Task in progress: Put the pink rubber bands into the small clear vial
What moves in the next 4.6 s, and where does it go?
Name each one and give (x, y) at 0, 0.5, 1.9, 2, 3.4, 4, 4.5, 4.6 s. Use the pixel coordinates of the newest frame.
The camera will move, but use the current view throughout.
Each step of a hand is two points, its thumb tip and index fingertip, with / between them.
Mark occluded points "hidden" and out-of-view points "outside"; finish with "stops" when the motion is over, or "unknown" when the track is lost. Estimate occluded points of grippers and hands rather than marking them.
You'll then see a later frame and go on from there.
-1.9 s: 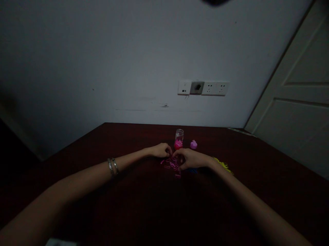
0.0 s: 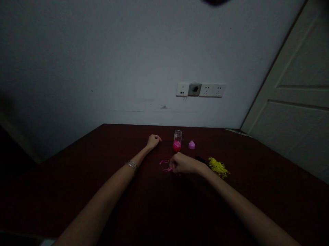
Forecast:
bunch of pink rubber bands: (171, 168) (180, 128) (177, 142) (177, 142) hidden hidden hidden hidden
few pink rubber bands: (164, 162) (164, 162) (164, 162) (164, 162) (164, 164) (166, 147) (179, 129) (180, 129)
left hand: (158, 140)/(161, 141) (158, 140)/(161, 141) (162, 143)/(164, 144) (165, 153)/(167, 151) (160, 165)/(163, 167) (164, 148)/(166, 149) (179, 130)/(182, 131) (179, 130)/(182, 132)
right hand: (176, 171)/(172, 171) (179, 129)/(179, 130) (183, 137)/(180, 138) (183, 157)/(177, 155) (183, 162)/(178, 162) (178, 165)/(174, 162) (179, 161)/(174, 162) (178, 161)/(174, 163)

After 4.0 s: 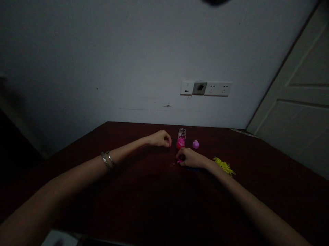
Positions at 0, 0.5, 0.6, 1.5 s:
few pink rubber bands: (170, 146) (183, 127) (184, 127) (181, 129)
left hand: (167, 146)/(170, 147) (182, 128)/(185, 130) (182, 129)/(185, 130) (179, 129)/(181, 130)

